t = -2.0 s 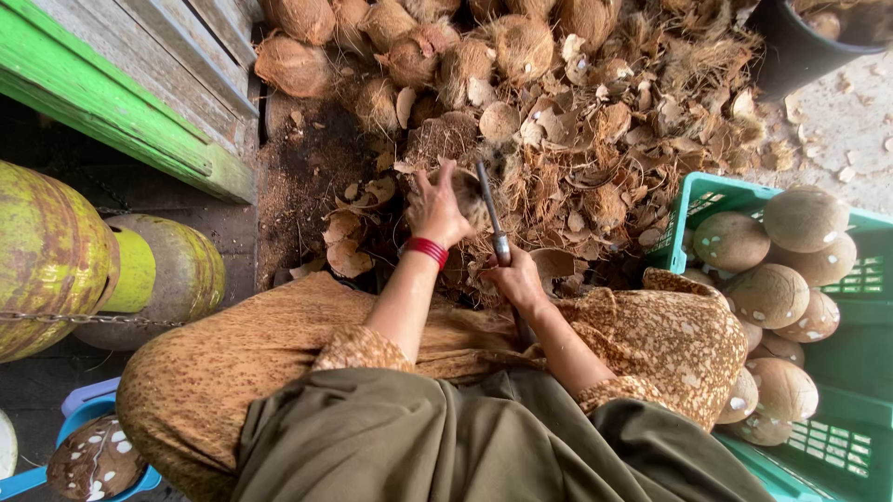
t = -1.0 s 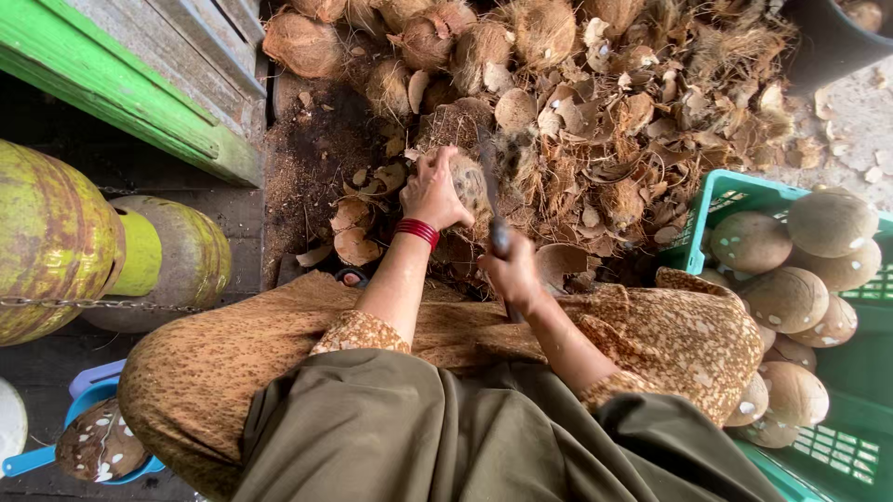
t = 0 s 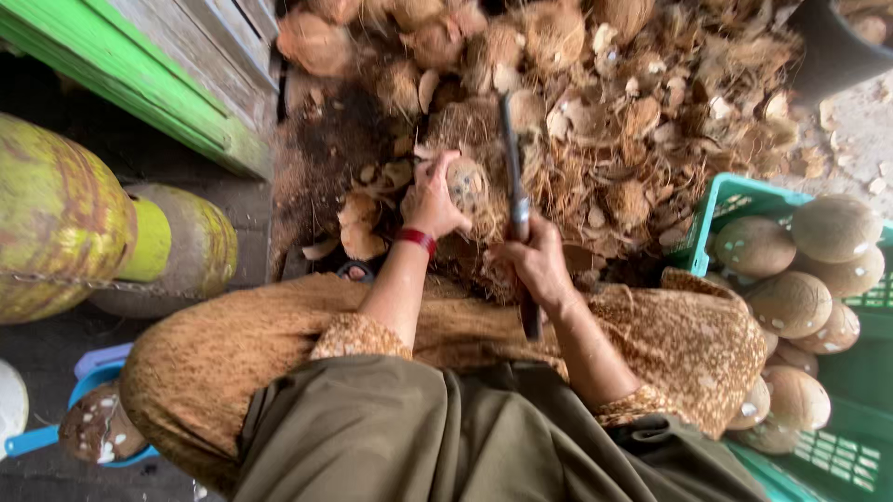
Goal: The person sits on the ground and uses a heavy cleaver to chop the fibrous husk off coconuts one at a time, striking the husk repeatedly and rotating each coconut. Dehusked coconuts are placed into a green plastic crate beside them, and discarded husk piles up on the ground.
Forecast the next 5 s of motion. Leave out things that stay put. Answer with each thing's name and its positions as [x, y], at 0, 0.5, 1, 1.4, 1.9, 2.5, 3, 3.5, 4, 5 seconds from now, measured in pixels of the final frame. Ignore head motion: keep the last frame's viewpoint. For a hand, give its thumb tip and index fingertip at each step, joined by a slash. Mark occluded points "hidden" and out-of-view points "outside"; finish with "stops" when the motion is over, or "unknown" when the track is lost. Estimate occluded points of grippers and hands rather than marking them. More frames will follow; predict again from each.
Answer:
cleaver with wooden handle: [519, 209] [494, 230] [496, 241] [509, 245] [517, 233] [515, 231] [523, 210] [513, 216] [505, 235] [499, 233]
left hand: [468, 225]/[457, 153] [472, 225]/[447, 156] [463, 232]/[452, 164] [477, 234]/[450, 154] [474, 226]/[468, 158] [469, 229]/[449, 158] [475, 223]/[454, 162] [476, 227]/[458, 171] [465, 230]/[447, 168] [476, 224]/[451, 162]
right hand: [503, 249]/[512, 245] [480, 262]/[490, 258] [484, 270]/[488, 267] [494, 273]/[502, 263] [492, 260]/[495, 258] [491, 259]/[497, 259] [495, 243]/[504, 242] [498, 254]/[504, 251] [488, 265]/[494, 261] [482, 265]/[487, 259]

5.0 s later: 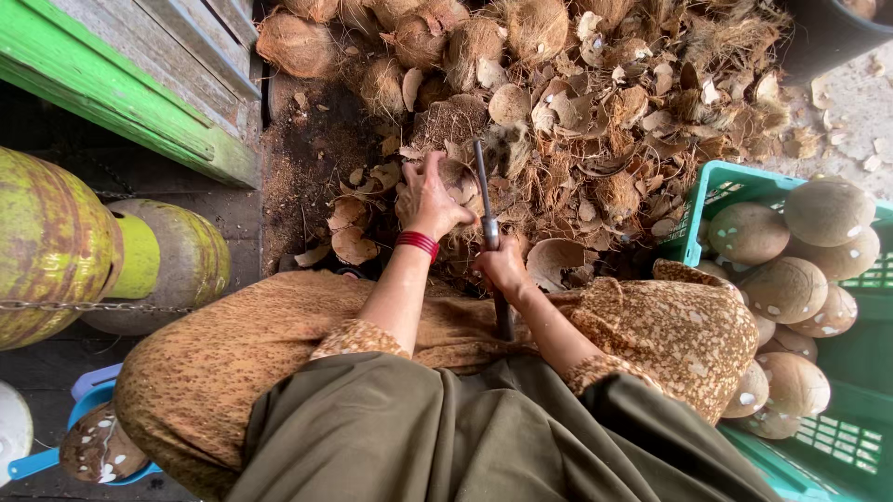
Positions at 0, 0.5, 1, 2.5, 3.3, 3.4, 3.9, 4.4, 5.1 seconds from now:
cleaver with wooden handle: [491, 230] [507, 203] [502, 234] [488, 220] [493, 227] [494, 225] [493, 220] stops
left hand: [467, 222]/[439, 160] [469, 225]/[437, 159] [463, 227]/[433, 160] [451, 223]/[439, 152] [448, 231]/[438, 154] [450, 231]/[436, 153] [462, 217]/[439, 150] [473, 219]/[426, 149] [466, 220]/[415, 157]
right hand: [475, 263]/[480, 257] [492, 244]/[499, 237] [491, 266]/[494, 259] [481, 252]/[485, 246] stops

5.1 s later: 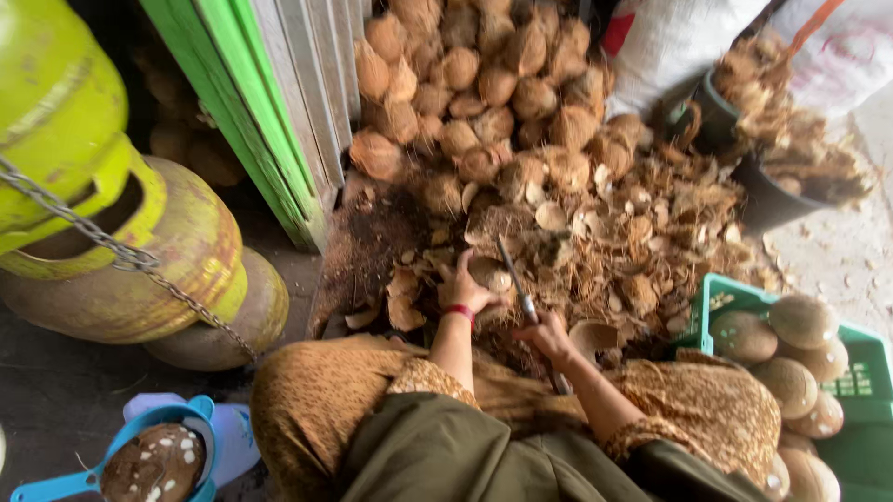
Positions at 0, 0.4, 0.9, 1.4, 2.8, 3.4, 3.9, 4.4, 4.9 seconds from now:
cleaver with wooden handle: [527, 305] [538, 315] [517, 313] [540, 298] [551, 311] [539, 311] [554, 289] [547, 304] [529, 332]
left hand: [511, 303]/[470, 248] [506, 295]/[476, 246] [497, 310]/[471, 259] [504, 310]/[472, 260] [530, 283]/[477, 242] [520, 291]/[477, 244] [509, 309]/[492, 249] [517, 307]/[500, 250] [512, 310]/[488, 248]
right hand: [513, 333]/[518, 331] [517, 343]/[528, 338] [507, 337]/[514, 333] [523, 333]/[534, 330] [534, 324]/[532, 328] [523, 326]/[527, 327] [540, 322]/[543, 318] [534, 338]/[540, 333] [518, 361]/[523, 356]

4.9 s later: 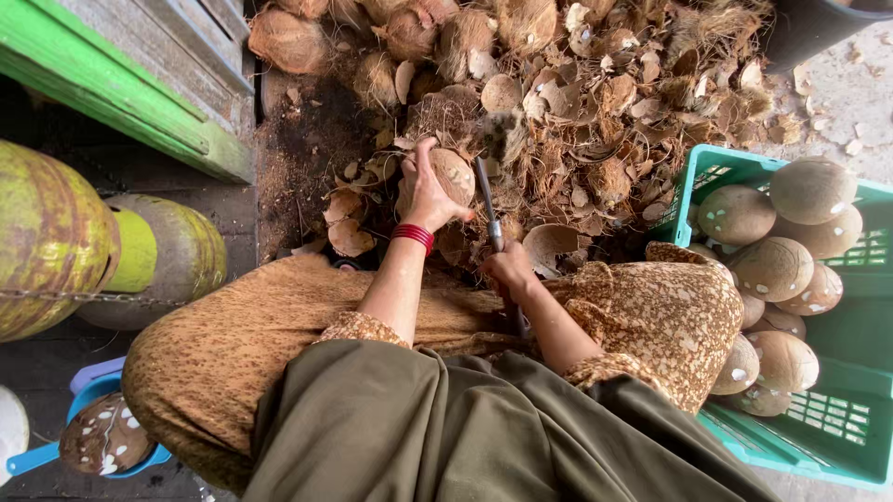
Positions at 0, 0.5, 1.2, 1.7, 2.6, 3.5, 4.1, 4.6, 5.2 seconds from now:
cleaver with wooden handle: [495, 234] [492, 215] [494, 227] [498, 223] [523, 221] [513, 183] [511, 209] [496, 232] [494, 230]
brown coconut: [446, 179] [447, 187] [443, 186] [455, 184] [441, 188] [456, 194] [451, 192] [441, 187] [432, 195]
left hand: [471, 215]/[435, 146] [455, 206]/[446, 141] [466, 227]/[443, 155] [461, 224]/[458, 152] [456, 223]/[427, 160] [447, 228]/[459, 166] [460, 225]/[449, 164] [456, 227]/[435, 164] [447, 229]/[426, 156]
right hand: [485, 267]/[490, 261] [479, 242]/[484, 240] [477, 258]/[486, 250] [482, 253]/[486, 251] [504, 252]/[510, 251] [498, 231]/[507, 228] [500, 249]/[505, 240] [484, 265]/[491, 258] [484, 263]/[491, 260]

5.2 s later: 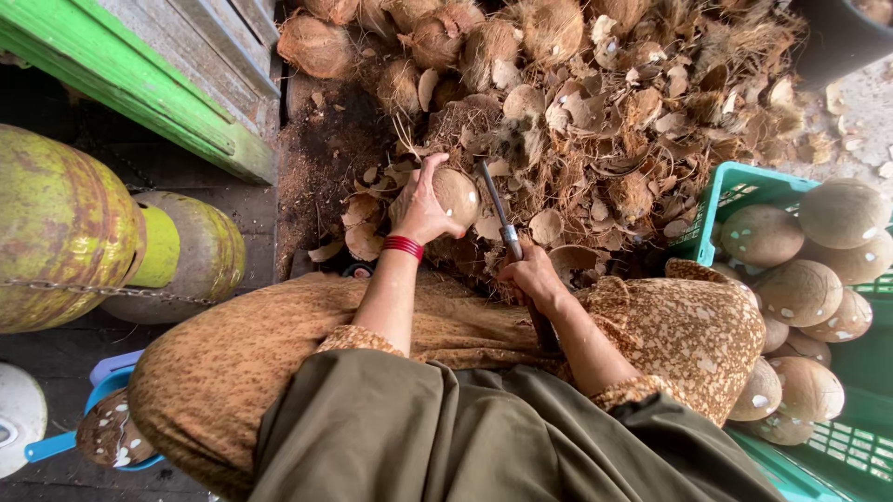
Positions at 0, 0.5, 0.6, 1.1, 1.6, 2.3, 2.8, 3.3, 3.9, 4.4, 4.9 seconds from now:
cleaver with wooden handle: [511, 238] [508, 234] [510, 233] [509, 227] [527, 194] [534, 212] [501, 241] [500, 239] [526, 213] [524, 238] [517, 234]
brown coconut: [449, 201] [448, 205] [448, 203] [474, 195] [463, 196] [467, 210] [455, 206] [451, 197] [465, 206] [446, 189] [443, 189]
left hand: [462, 235]/[445, 162] [461, 238]/[444, 173] [464, 234]/[435, 168] [481, 232]/[470, 160] [474, 233]/[460, 169] [473, 239]/[464, 181] [472, 226]/[443, 178] [463, 229]/[455, 174] [455, 230]/[473, 185] [467, 216]/[424, 163] [469, 213]/[421, 164]
right hand: [499, 271]/[506, 268] [500, 267]/[503, 263] [501, 266]/[507, 264] [501, 257]/[504, 253] [504, 250]/[515, 250] [510, 260]/[522, 260] [490, 279]/[503, 274] [482, 274]/[489, 265] [504, 261]/[516, 255] [512, 268]/[515, 266] [517, 268]/[518, 261]

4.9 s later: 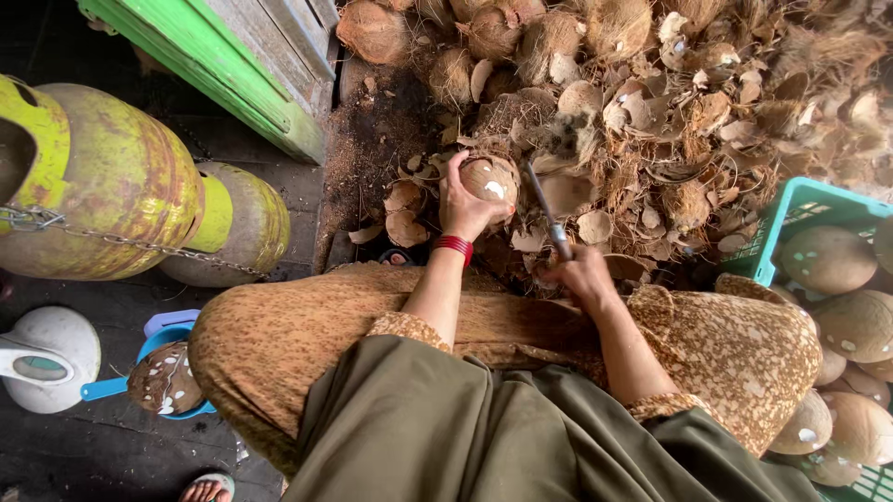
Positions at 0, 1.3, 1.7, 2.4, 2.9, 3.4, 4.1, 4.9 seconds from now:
brown coconut: [486, 183] [500, 192] [517, 193] [507, 186] [507, 190] [510, 191] [512, 193] [498, 196]
left hand: [510, 209]/[466, 156] [520, 222]/[491, 159] [530, 230]/[522, 161] [525, 219]/[499, 153] [520, 219]/[497, 146] [525, 224]/[510, 157] [522, 233]/[525, 163] [512, 227]/[494, 161]
right hand: [553, 269]/[555, 262] [538, 268]/[547, 264] [547, 259]/[558, 255] [537, 276]/[544, 275] [538, 268]/[545, 266] [534, 266]/[547, 260] stops

